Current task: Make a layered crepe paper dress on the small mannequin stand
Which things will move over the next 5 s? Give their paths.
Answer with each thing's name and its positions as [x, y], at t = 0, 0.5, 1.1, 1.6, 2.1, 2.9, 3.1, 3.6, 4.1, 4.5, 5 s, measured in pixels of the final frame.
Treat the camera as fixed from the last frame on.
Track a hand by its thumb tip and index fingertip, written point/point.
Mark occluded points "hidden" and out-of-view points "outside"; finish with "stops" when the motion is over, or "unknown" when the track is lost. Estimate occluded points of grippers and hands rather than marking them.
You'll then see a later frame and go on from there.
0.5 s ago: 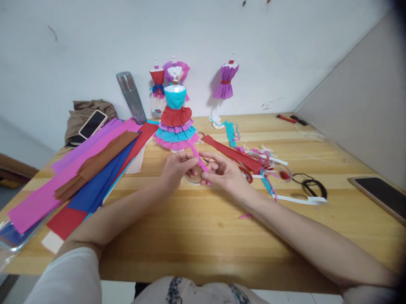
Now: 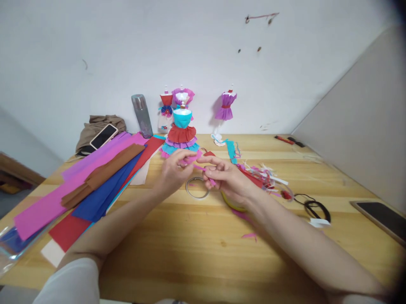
narrow pink crepe paper strip: [202, 170] [196, 156] [193, 155] [184, 131] [184, 130] stops
left hand: [193, 163]/[196, 158] [191, 164]/[188, 168] [188, 162]/[182, 168] [177, 133]/[178, 138] [176, 130]/[175, 133] [176, 131]/[173, 131] [175, 130]/[174, 132] [178, 128]/[174, 131] [176, 129]/[174, 130] [176, 128]/[173, 127] [176, 127]/[173, 127]
right hand: [201, 173]/[197, 162] [211, 149]/[201, 158] [193, 151]/[199, 153] [189, 128]/[195, 133] [187, 126]/[192, 131] [184, 124]/[189, 129] [184, 124]/[189, 129] [184, 124]/[190, 128] stops

